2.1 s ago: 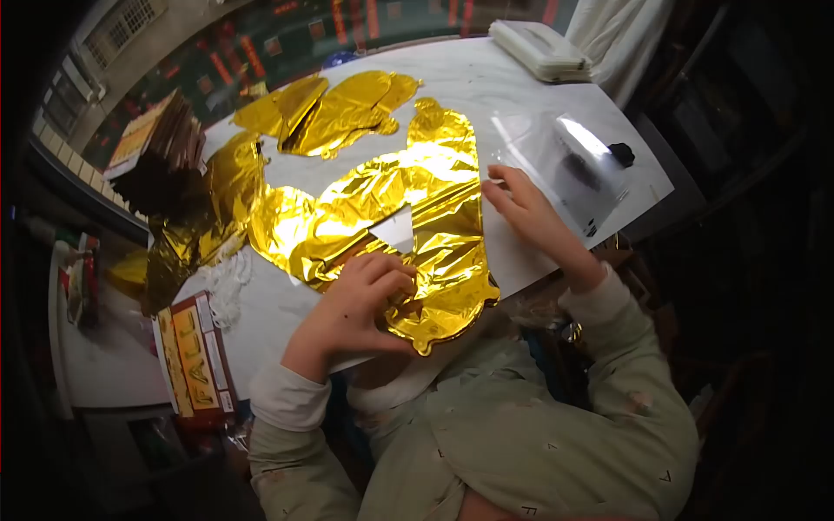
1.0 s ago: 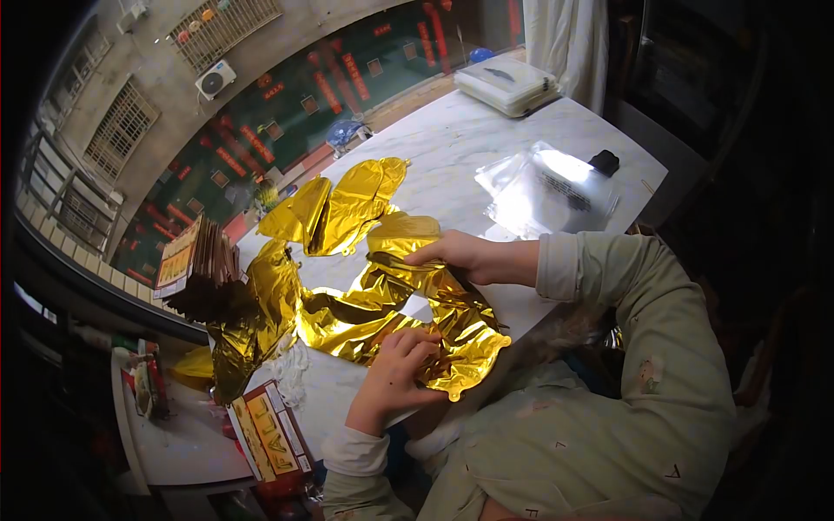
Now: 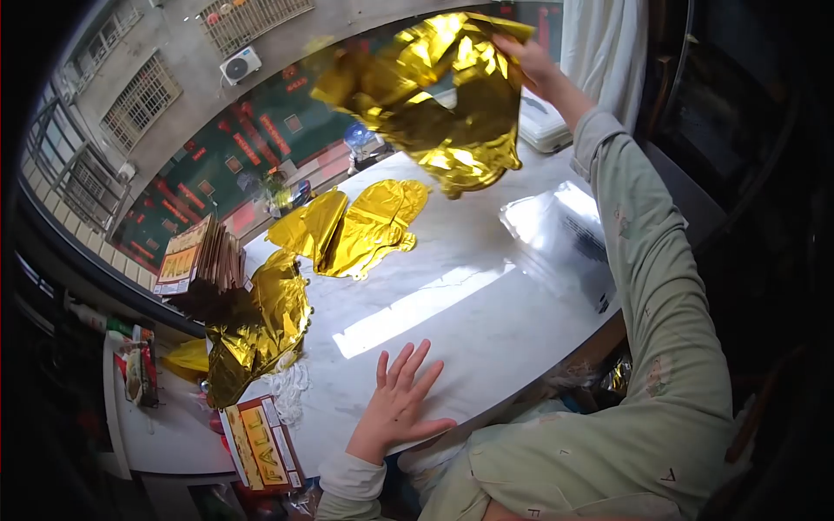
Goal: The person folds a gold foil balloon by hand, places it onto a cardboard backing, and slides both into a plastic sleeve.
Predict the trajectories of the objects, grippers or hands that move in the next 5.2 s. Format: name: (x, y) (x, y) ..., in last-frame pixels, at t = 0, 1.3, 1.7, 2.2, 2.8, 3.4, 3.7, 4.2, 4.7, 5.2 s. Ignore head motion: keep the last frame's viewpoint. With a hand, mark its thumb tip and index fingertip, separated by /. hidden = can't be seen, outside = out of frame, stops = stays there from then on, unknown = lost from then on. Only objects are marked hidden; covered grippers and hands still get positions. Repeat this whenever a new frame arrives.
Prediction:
bunch of gold foil A balloons: (437, 98) (498, 151) (498, 151) (498, 151) (498, 151) (500, 147) (493, 151) (488, 155) stops
gold foil L balloon: (349, 228) (350, 229) (353, 227) (353, 226) (366, 228) (365, 225) (363, 225) (363, 233) stops
left hand: (456, 422)/(442, 362) (383, 301)/(372, 278) (366, 274)/(352, 258) (365, 271)/(353, 265) (362, 268)/(361, 269) (368, 264)/(365, 263) (372, 264)/(370, 262) (396, 275)/(373, 264) (370, 262)/(349, 249) (376, 267)/(353, 247)
right hand: (491, 35)/(479, 28) (389, 254)/(381, 240) (400, 244)/(404, 243) (401, 245)/(406, 237) (418, 244)/(417, 240) (486, 194)/(484, 191) (473, 192)/(473, 192) (459, 219)/(470, 210) (399, 268)/(386, 240) (452, 216)/(457, 209)

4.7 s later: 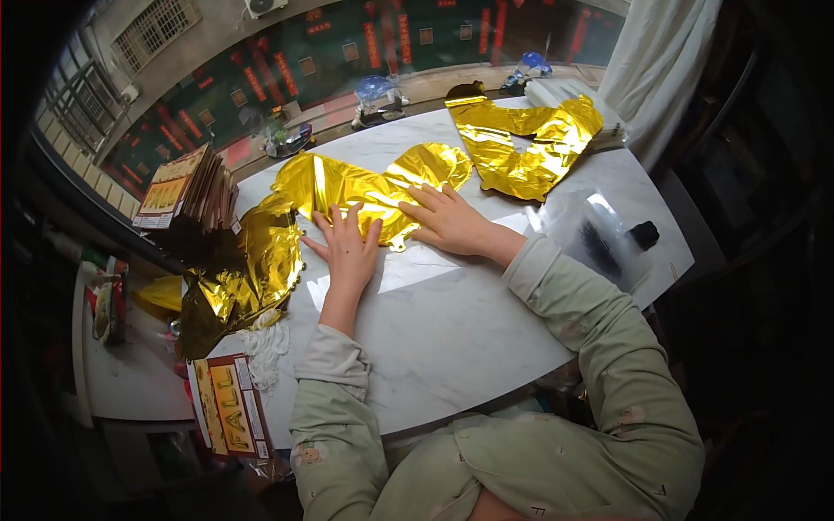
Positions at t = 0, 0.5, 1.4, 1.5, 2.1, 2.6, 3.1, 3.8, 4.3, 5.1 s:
gold foil A balloon: hidden hidden (525, 154) (525, 159) (624, 78) (431, 250) (466, 351) (539, 259) (553, 197) (442, 337)
left hand: (378, 225)/(356, 205) (383, 231)/(361, 205) (456, 208)/(458, 184) (492, 201)/(489, 174) (511, 207)/(505, 182) (443, 207)/(472, 216) (456, 325)/(431, 273) (406, 337)/(397, 298) (365, 332)/(366, 305) (400, 398)/(399, 353)
right hand: (410, 237)/(400, 204) (475, 193)/(481, 187) (496, 164)/(507, 167) (499, 161)/(505, 168) (702, 53)/(694, 48) (539, 357)/(511, 354) (545, 368)/(538, 369) (620, 155)/(616, 141) (410, 283)/(376, 293) (470, 345)/(442, 322)

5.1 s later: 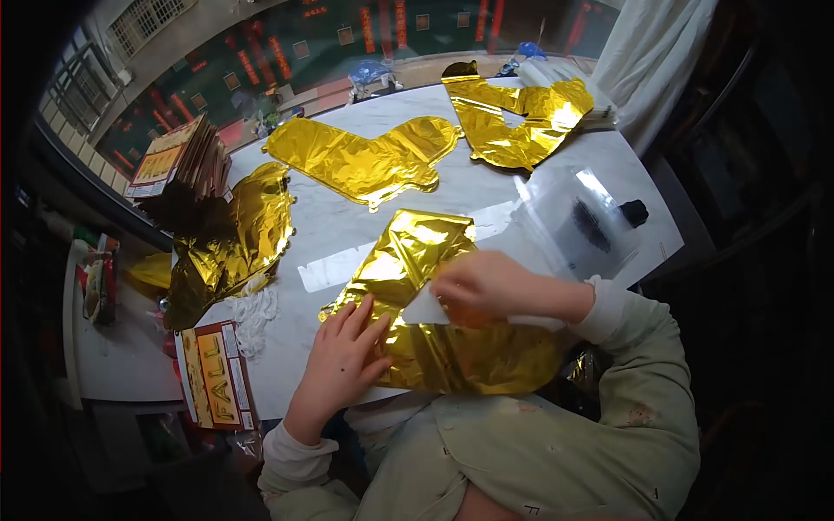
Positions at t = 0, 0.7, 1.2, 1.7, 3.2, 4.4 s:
left hand: (387, 364)/(386, 315) (390, 343)/(382, 305) (390, 233)/(387, 211) (381, 194)/(378, 187) (365, 190)/(366, 180) (366, 191)/(359, 185)
right hand: (458, 309)/(430, 286) (456, 227)/(467, 206) (425, 187)/(430, 184) (425, 177)/(424, 171) (412, 180)/(418, 171) (414, 157)/(416, 158)

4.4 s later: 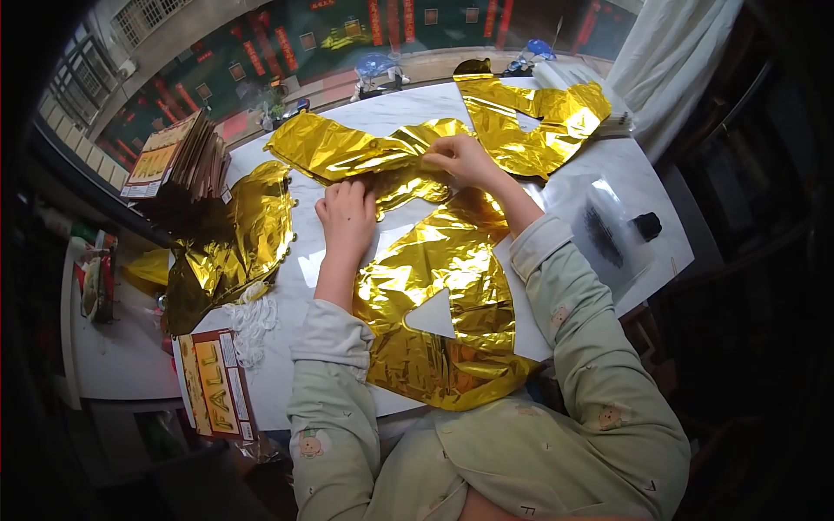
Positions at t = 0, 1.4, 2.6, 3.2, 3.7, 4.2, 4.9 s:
gold foil L balloon: (371, 154) (535, 245) (436, 328) (411, 324) (405, 324) (379, 333) (379, 333)
left hand: (372, 196)/(364, 189) (381, 323)/(416, 268) (355, 315)/(354, 300) (280, 306)/(291, 292) (325, 364)/(320, 342) (282, 307)/(272, 293) (275, 287)/(254, 281)
right hand: (423, 161)/(426, 162) (613, 149)/(594, 144) (511, 276)/(516, 243) (462, 311)/(440, 278) (467, 307)/(441, 275) (272, 256)/(268, 250) (250, 215)/(259, 213)

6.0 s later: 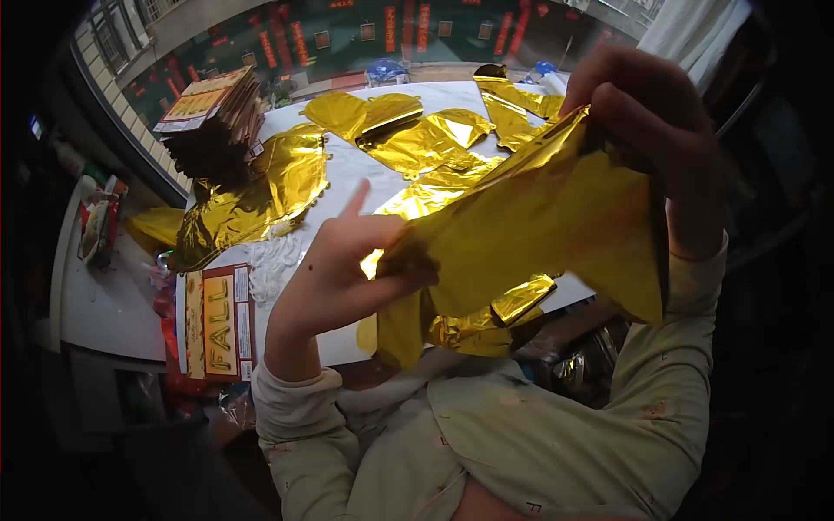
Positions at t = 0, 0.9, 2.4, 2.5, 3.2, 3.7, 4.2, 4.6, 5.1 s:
gold foil F balloon: (521, 234) (440, 311) (455, 323) (472, 336) (457, 284) (452, 281) (453, 278) (458, 276) (451, 287)
left hand: (408, 295)/(412, 249) (388, 295)/(383, 285) (396, 335)/(388, 318) (412, 394)/(412, 380) (380, 272)/(382, 244) (370, 261)/(377, 228) (371, 263)/(376, 234) (380, 280)/(394, 261) (362, 299)/(374, 278)
right hand: (597, 106)/(576, 122) (540, 311)/(557, 320) (524, 339)/(497, 298) (513, 348)/(480, 279) (521, 256)/(526, 242) (522, 250)/(518, 230) (521, 246)/(518, 227) (523, 245)/(520, 226) (546, 351)/(565, 327)

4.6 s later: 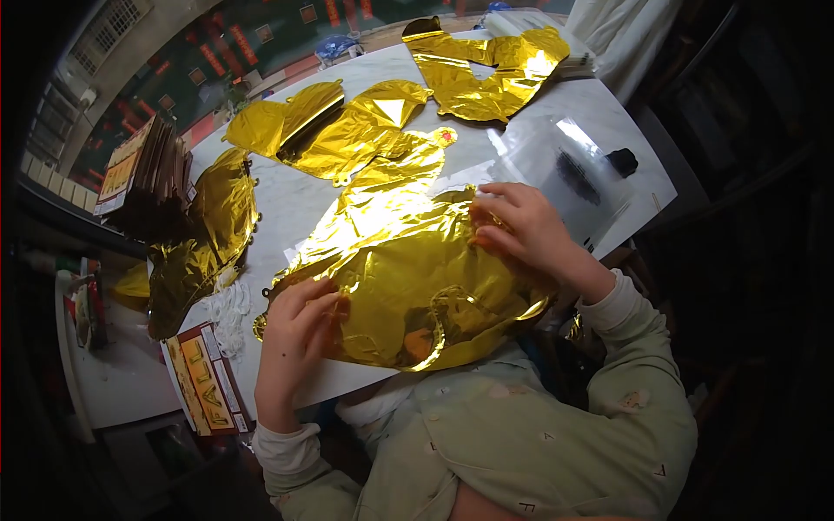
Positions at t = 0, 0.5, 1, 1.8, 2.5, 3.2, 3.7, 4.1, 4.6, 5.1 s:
gold foil L balloon: hidden hidden hidden (380, 301) (387, 272) (404, 261) stops
gold foil F balloon: (417, 284) (412, 296) (424, 298) (398, 296) (413, 286) (450, 273) (478, 312) (481, 297) (465, 292) (463, 293)
left hand: (325, 319)/(333, 297) (315, 341)/(320, 318) (311, 337)/(321, 316) (318, 338)/(328, 321) (322, 338)/(330, 318) (404, 337)/(404, 317) (417, 364)/(426, 345) (406, 359)/(425, 323) (401, 357)/(427, 324) (402, 350)/(422, 319)
right hand: (485, 236)/(477, 213) (532, 350)/(550, 323) (499, 356)/(490, 339) (490, 246)/(479, 252) (524, 260)/(519, 226) (547, 256)/(540, 235) (560, 269)/(556, 267) (512, 226)/(504, 225) (475, 205)/(465, 198) (499, 254)/(487, 249)

